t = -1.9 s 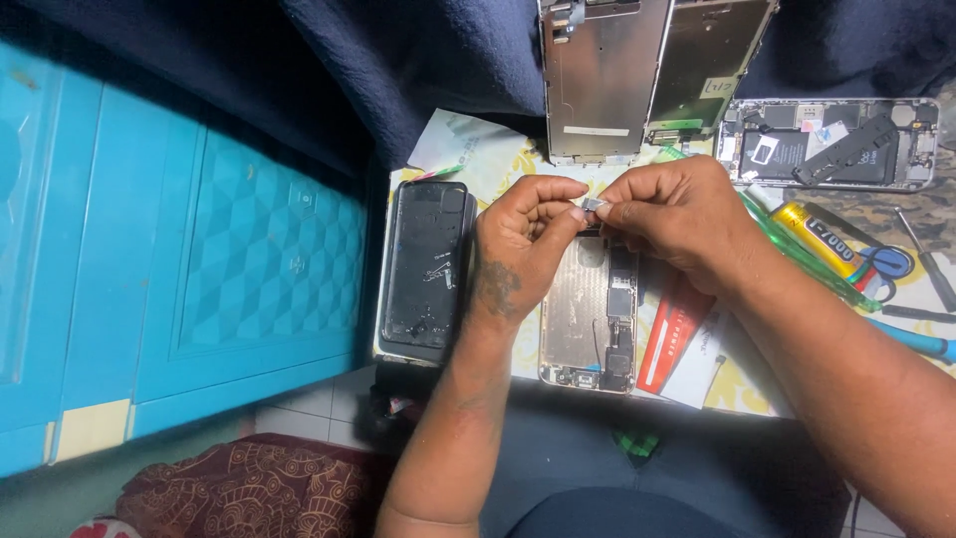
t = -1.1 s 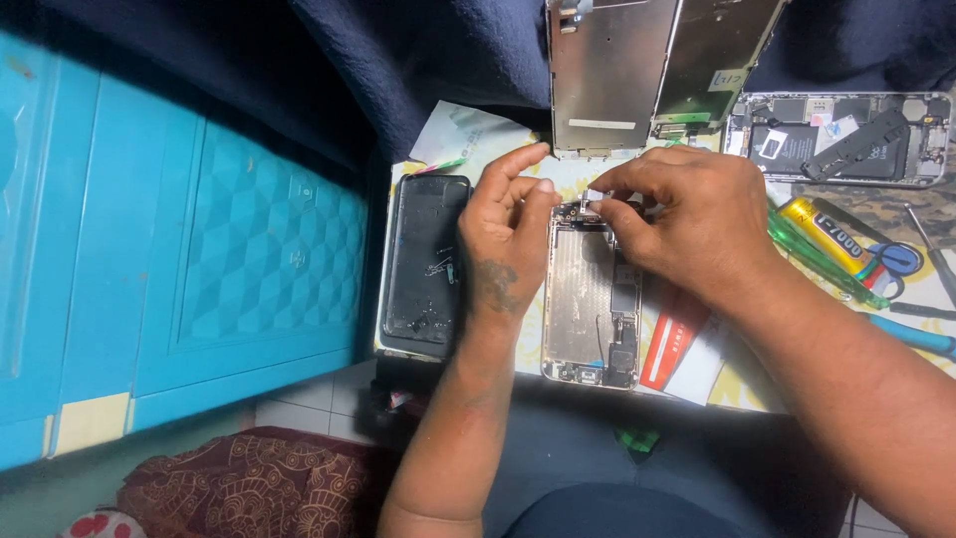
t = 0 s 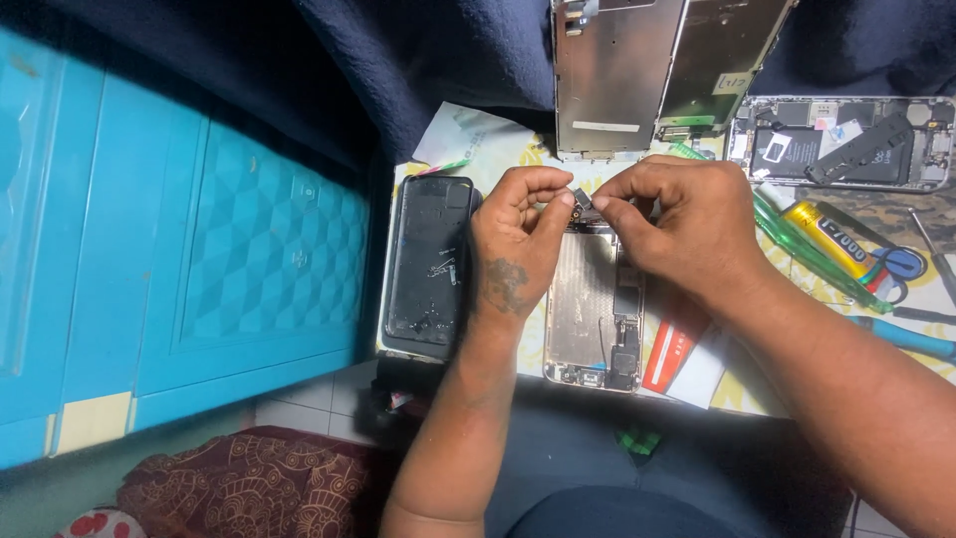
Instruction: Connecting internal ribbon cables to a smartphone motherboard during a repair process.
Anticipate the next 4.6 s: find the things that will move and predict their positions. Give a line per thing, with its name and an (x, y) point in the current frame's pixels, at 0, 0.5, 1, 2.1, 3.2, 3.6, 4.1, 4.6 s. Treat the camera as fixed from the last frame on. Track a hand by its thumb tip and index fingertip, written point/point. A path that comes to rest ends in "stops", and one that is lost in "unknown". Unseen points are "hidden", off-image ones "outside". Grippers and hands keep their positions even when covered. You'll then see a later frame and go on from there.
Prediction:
left hand: (565, 193)/(567, 173) (566, 196)/(563, 162) (577, 201)/(572, 161) (575, 205)/(565, 178) (570, 199)/(575, 190) (570, 204)/(577, 187) (569, 204)/(573, 172) (543, 186)/(549, 148)
right hand: (607, 197)/(599, 201) (606, 189)/(598, 192) (594, 208)/(592, 211) (607, 191)/(585, 185) (610, 197)/(605, 192) (607, 198)/(601, 193) (605, 200)/(605, 203) (602, 209)/(607, 214)

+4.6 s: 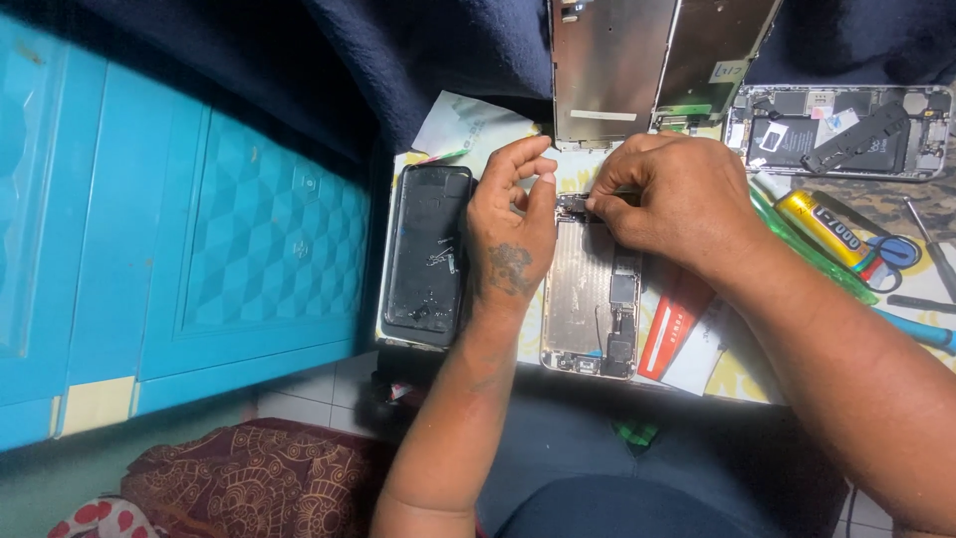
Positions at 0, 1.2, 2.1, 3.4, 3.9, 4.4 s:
small metal connector bracket: (578, 203) (586, 201) (606, 189) (609, 199) (610, 198) (599, 208)
left hand: (541, 174)/(546, 136) (550, 174)/(555, 138) (584, 244)/(589, 211) (593, 249)/(591, 213) (582, 243)/(582, 212) (588, 232)/(588, 198)
right hand: (599, 197)/(604, 202) (613, 198)/(615, 199) (631, 178)/(631, 184) (633, 185)/(633, 193) (631, 182)/(630, 190) (611, 203)/(610, 216)

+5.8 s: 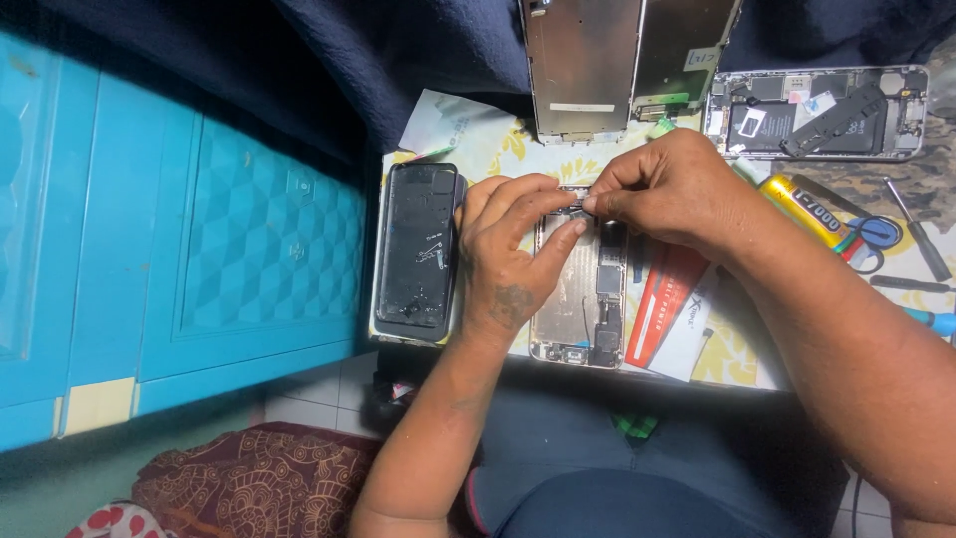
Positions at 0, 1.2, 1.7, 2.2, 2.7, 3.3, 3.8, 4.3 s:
left hand: (582, 218)/(571, 199) (558, 195)/(561, 191) (556, 195)/(561, 187) (564, 196)/(561, 191) (558, 194)/(564, 180) (535, 200)/(548, 178) (543, 206)/(551, 185) (548, 208)/(552, 186)
right hand: (590, 199)/(591, 211) (588, 199)/(586, 216) (579, 210)/(574, 215) (581, 190)/(581, 192) (596, 197)/(597, 204) (607, 182)/(605, 194) stops

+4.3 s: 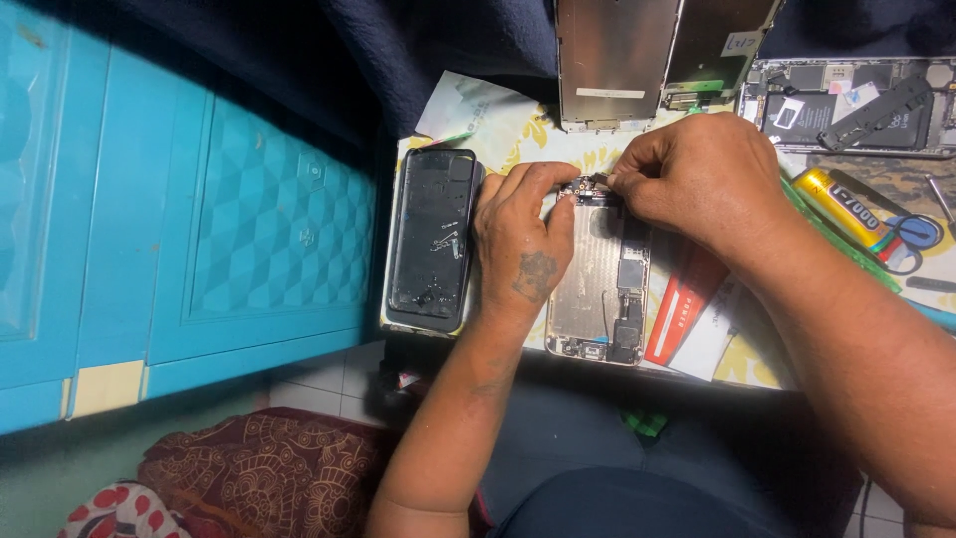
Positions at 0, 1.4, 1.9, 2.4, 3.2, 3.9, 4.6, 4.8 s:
left hand: (570, 198)/(575, 175) (577, 202)/(586, 177) (583, 193)/(592, 175) (589, 190)/(586, 182) (584, 184)/(581, 180) (583, 184)/(583, 188) (584, 187)/(582, 194) (585, 187)/(580, 196)
right hand: (634, 168)/(630, 182) (619, 182)/(620, 192) (622, 179)/(618, 181) (635, 166)/(622, 164) (638, 159)/(622, 157) (636, 164)/(618, 162) stops

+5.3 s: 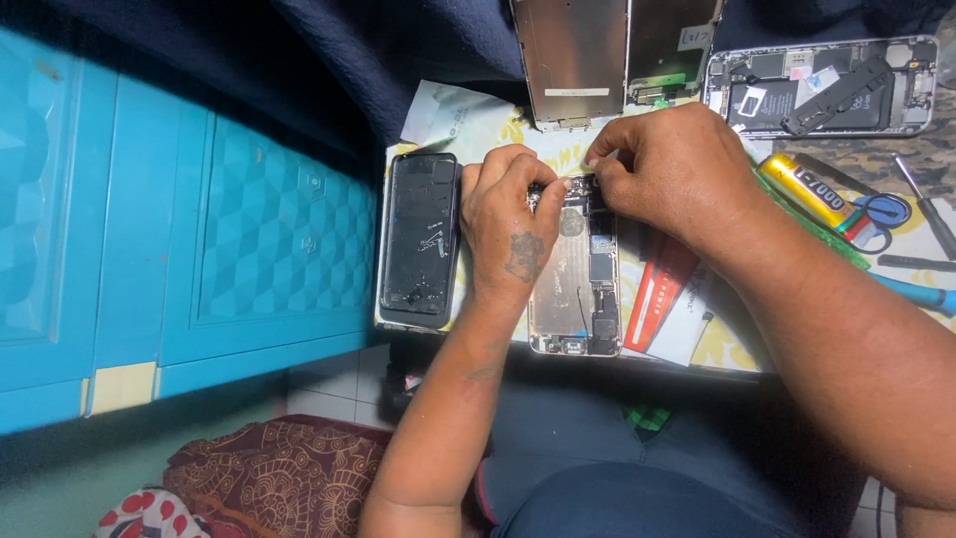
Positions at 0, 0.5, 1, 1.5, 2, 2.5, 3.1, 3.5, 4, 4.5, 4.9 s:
small metal connector bracket: (587, 167) (574, 179) (562, 187) (565, 187) (564, 185) (559, 184) (532, 174) (550, 180) (564, 184) (545, 180) (538, 202)
left hand: (564, 182)/(552, 192) (541, 183)/(542, 177) (558, 203)/(553, 181) (554, 203)/(553, 182) (552, 198)/(552, 185) (540, 173)/(545, 174) (510, 175)/(519, 168) (532, 185)/(537, 177) (542, 191)/(542, 172) (539, 190)/(539, 182) (530, 215)/(528, 204)
right hand: (607, 164)/(597, 162) (596, 169)/(584, 160) (589, 180)/(580, 170) (589, 177)/(577, 167) (586, 179)/(577, 169) (588, 177)/(578, 165) (584, 157)/(574, 153) (563, 177)/(561, 186) (573, 176)/(579, 190) (590, 151)/(598, 164) (647, 153)/(610, 144)

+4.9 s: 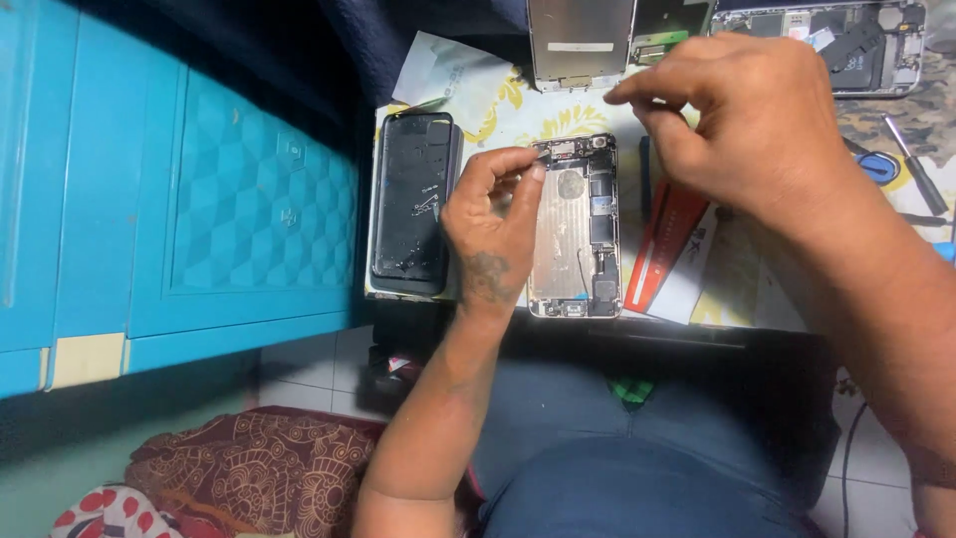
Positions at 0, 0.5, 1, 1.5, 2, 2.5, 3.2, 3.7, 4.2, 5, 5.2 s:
small metal connector bracket: (544, 155) (557, 167) (579, 171) (595, 170) (598, 176) (602, 176) (611, 190) (617, 204) (623, 194) (616, 206) (615, 210)
left hand: (535, 169)/(534, 157) (550, 183)/(544, 168) (576, 186)/(570, 170) (586, 182)/(585, 166) (590, 178)/(581, 168) (588, 179)/(593, 165) (596, 200)/(600, 203) (608, 212)/(601, 216) (602, 204)/(606, 203) (597, 205)/(603, 198) (597, 204)/(599, 197)
right hand: (656, 103)/(618, 95) (659, 205)/(617, 194) (657, 195)/(624, 194) (656, 206)/(629, 192) (669, 161)/(656, 169) (667, 190)/(643, 177) (634, 187)/(637, 176) (614, 214)/(627, 185) (614, 206)/(636, 175) (628, 204)/(638, 205) (626, 211)/(637, 213)

